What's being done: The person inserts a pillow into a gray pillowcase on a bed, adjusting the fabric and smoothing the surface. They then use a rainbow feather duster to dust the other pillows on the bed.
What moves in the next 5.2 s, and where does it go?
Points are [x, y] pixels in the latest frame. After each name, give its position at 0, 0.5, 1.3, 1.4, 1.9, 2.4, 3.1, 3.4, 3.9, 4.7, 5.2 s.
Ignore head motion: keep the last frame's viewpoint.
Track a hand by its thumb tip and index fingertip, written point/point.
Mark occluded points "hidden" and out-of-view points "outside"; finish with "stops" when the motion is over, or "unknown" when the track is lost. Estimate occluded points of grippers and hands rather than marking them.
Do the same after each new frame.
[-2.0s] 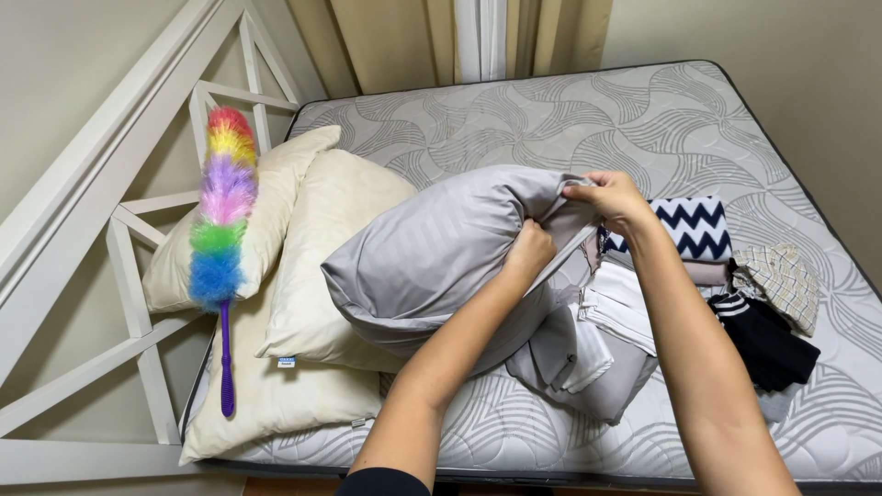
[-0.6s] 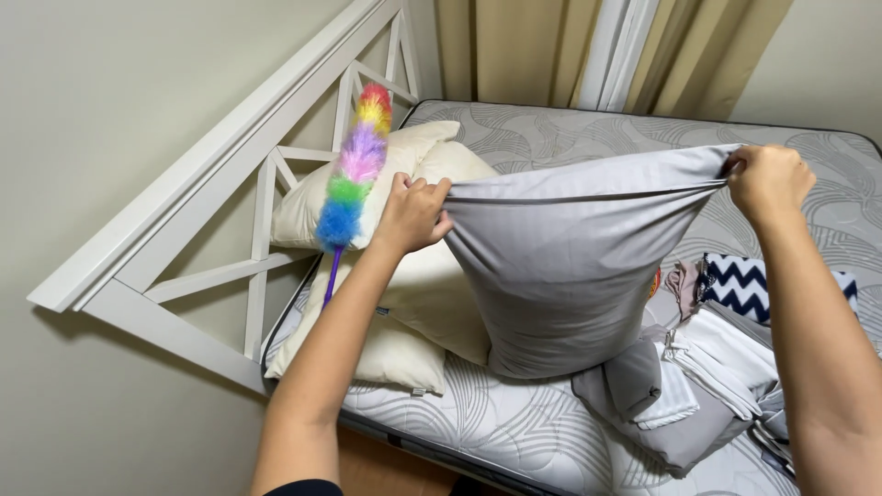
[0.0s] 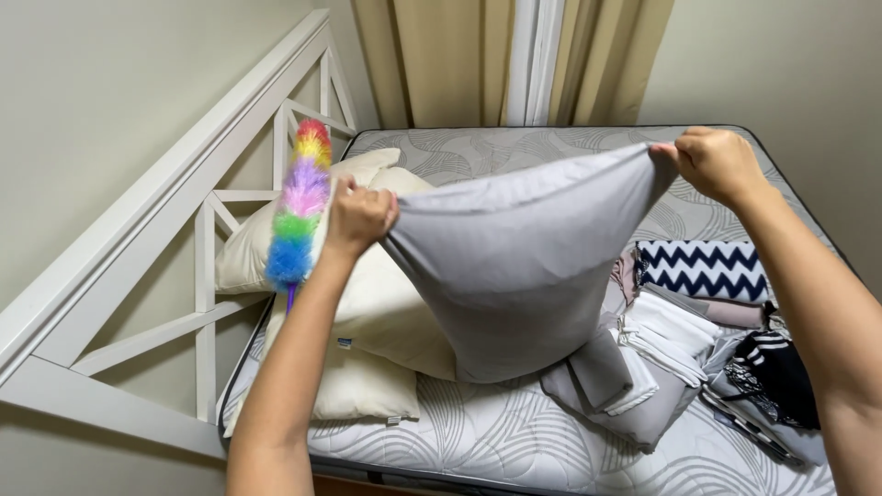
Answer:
pillow in gray pillowcase: [524, 262] [489, 271] [509, 255] [517, 255] [481, 232] [459, 207] [490, 297] [501, 296] [500, 321] [500, 319] [495, 301]
left hand: [392, 194]/[378, 203] [367, 185]/[352, 194] [460, 301]/[435, 264] [467, 323]/[438, 275] [441, 287]/[429, 285] [395, 215]/[391, 215] [482, 279]/[463, 254] [490, 250]/[479, 230] [493, 260]/[478, 247] [484, 316]/[466, 295] [470, 361]/[458, 329]
right hand: [659, 155]/[680, 161] [592, 151]/[603, 166] [619, 207]/[612, 209] [597, 224]/[587, 224] [550, 232]/[547, 230] [540, 179]/[542, 192] [515, 284]/[534, 270] [498, 256]/[515, 236] [517, 256]/[534, 247] [500, 310]/[525, 295] [502, 361]/[527, 340]

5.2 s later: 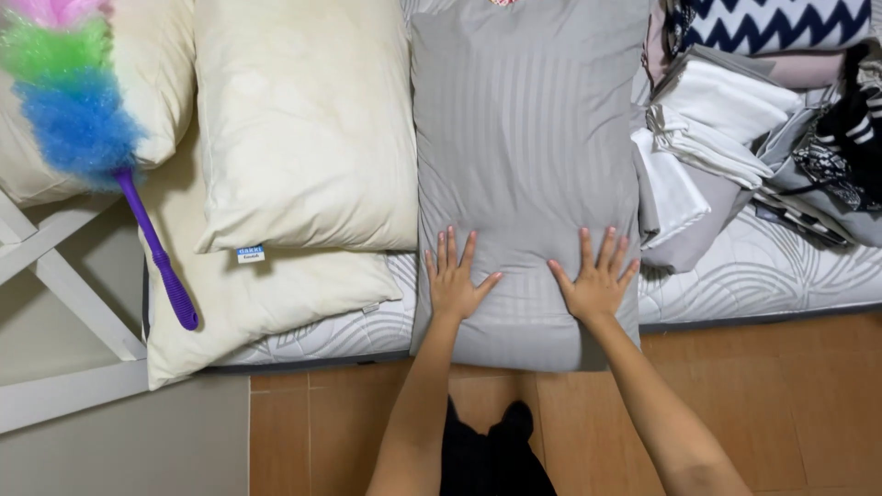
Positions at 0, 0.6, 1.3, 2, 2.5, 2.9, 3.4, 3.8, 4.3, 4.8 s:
pillow in gray pillowcase: [526, 172] [545, 241] [496, 272] [506, 176] [478, 148] [473, 151] [475, 116] [485, 125] [483, 141] [539, 233]
left hand: [502, 275]/[474, 231] [486, 288]/[454, 267] [421, 249]/[424, 251] [505, 75]/[480, 20] [464, 141]/[435, 101] [457, 95]/[421, 51] [498, 187]/[467, 142] [505, 252]/[470, 200] [470, 245]/[399, 212] [487, 227]/[461, 234]
right hand: [551, 266]/[588, 227] [637, 280]/[652, 261] [456, 300]/[470, 266] [574, 144]/[608, 104] [445, 104]/[457, 66] [492, 120]/[525, 97] [508, 195]/[553, 154] [556, 237]/[598, 191] [623, 188]/[672, 167] [620, 244]/[628, 234]

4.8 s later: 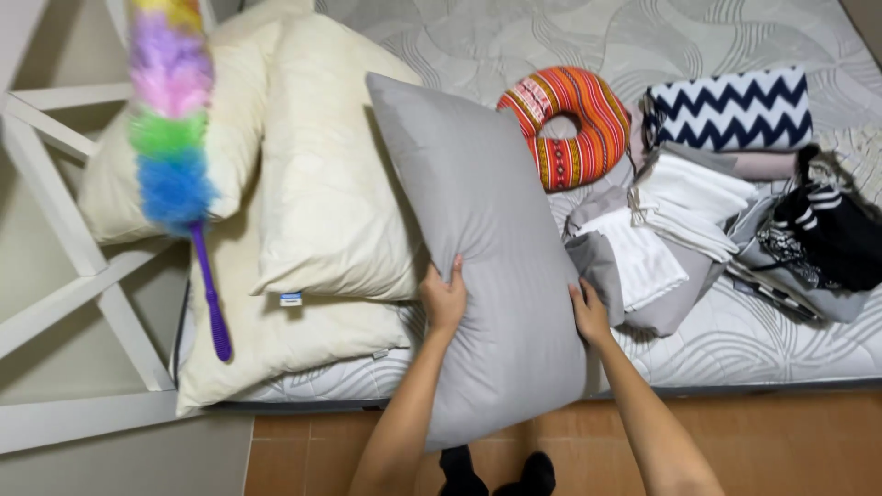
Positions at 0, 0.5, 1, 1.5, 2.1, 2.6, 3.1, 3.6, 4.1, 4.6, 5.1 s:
pillow in gray pillowcase: [489, 255] [482, 244] [503, 225] [616, 79] [586, 82] [628, 63] stops
cream pillow: [333, 165] [333, 165] [333, 165] [333, 165] [333, 165] [333, 165] [390, 166] [427, 183] [445, 204] [467, 214] [467, 214]
rainbow feather duster: [170, 136] [170, 136] [170, 136] [170, 136] [170, 136] [170, 136] [170, 136] [170, 136] [170, 136] [170, 136] [263, 146]
left hand: [461, 258]/[444, 264] [445, 260]/[436, 283] [419, 171]/[428, 192] [548, 31]/[521, 28] [557, 172]/[542, 141] [462, 187]/[443, 155] [379, 238]/[334, 217] [402, 181]/[396, 163] [397, 231]/[379, 218] [441, 247]/[431, 231] [280, 246]/[254, 232]
right hand: [572, 284]/[581, 279] [552, 301]/[530, 302] [597, 241]/[586, 240] [735, 75]/[716, 85] [597, 178]/[613, 156] [507, 195]/[512, 189] [417, 257]/[445, 234] [507, 236]/[480, 244] [542, 263]/[554, 258] [486, 233]/[487, 225] [315, 270]/[322, 264]

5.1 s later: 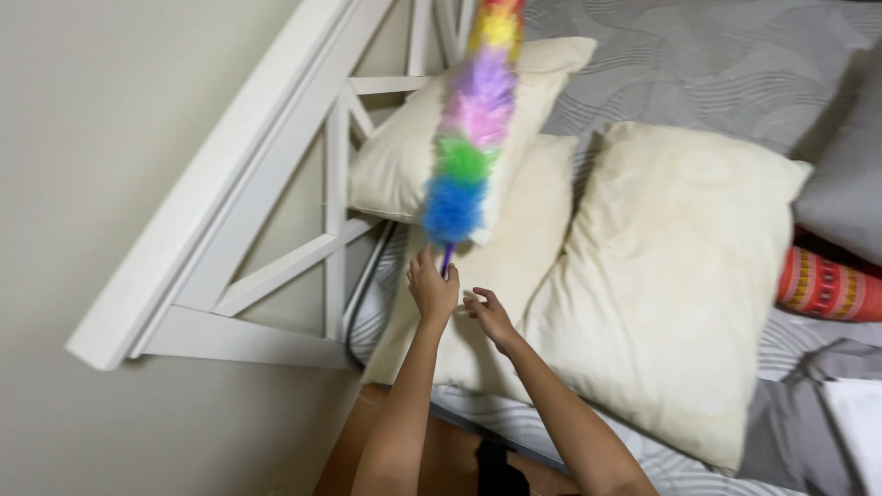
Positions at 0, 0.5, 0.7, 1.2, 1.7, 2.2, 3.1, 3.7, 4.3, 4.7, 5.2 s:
rainbow feather duster: [466, 161] [484, 172] [535, 200] [727, 323] outside [866, 387] [610, 366] [677, 369] outside [628, 355] [858, 325]
left hand: [453, 269]/[434, 247] [486, 238]/[481, 234] [559, 234]/[547, 223] [727, 348]/[722, 337] [746, 456]/[723, 422] [642, 430]/[637, 418] [623, 372]/[594, 354] [664, 383]/[663, 359] [573, 397]/[575, 387] [549, 401]/[552, 393] [580, 407]/[584, 396]
right hand: [471, 300]/[474, 293] [517, 317]/[509, 337] [594, 360]/[594, 378] outside outside outside outside/[687, 495] [674, 495]/[652, 490] outside [671, 449]/[667, 445] [736, 416]/[728, 415]

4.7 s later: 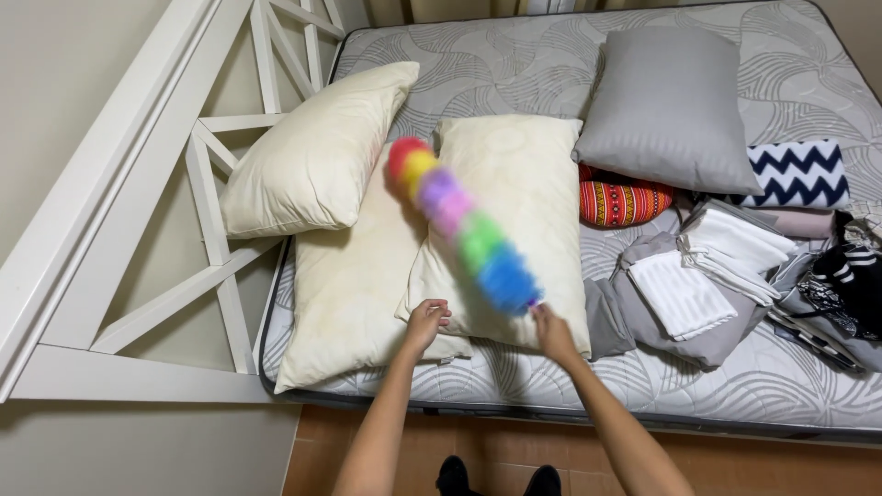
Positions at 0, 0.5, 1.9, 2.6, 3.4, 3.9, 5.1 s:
rainbow feather duster: [480, 244] [601, 178] [695, 174] [604, 268] [791, 258] [542, 269] [551, 217]
left hand: [444, 306]/[447, 303] [460, 295]/[463, 289] [454, 292]/[458, 288] [463, 348]/[465, 343] [525, 378]/[526, 369] [451, 330]/[453, 325] [538, 223]/[533, 213]
right hand: [533, 308]/[534, 312] [568, 273]/[569, 280] [689, 295]/[677, 309] [668, 373]/[665, 376] [808, 377]/[792, 394] [577, 350]/[578, 357] [570, 292]/[572, 306]

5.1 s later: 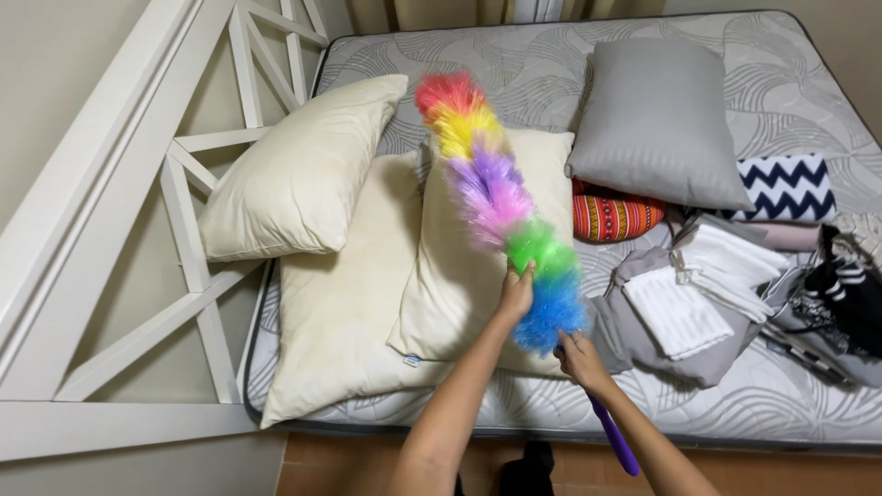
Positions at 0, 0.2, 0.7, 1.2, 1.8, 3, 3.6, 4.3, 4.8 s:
cream pillow: [475, 259] [475, 259] [506, 240] [482, 185] [498, 217] [507, 219] stops
rainbow feather duster: [539, 252] [557, 246] [603, 252] [530, 179] [603, 204] [705, 181] [754, 154] [575, 136] [477, 236]
left hand: [525, 260]/[520, 247] [484, 284]/[462, 278] [478, 296]/[463, 312] [512, 214]/[502, 209] [544, 322]/[540, 302] [488, 298]/[484, 290] [511, 286]/[505, 277] [455, 260]/[455, 252] [412, 265]/[414, 258]
right hand: [558, 330]/[561, 345] [596, 314]/[595, 328] [634, 312]/[630, 327] [509, 247]/[507, 252] [619, 263]/[619, 274] [629, 247]/[620, 265] [697, 237]/[681, 251] [600, 207]/[597, 220] [517, 290]/[524, 291]

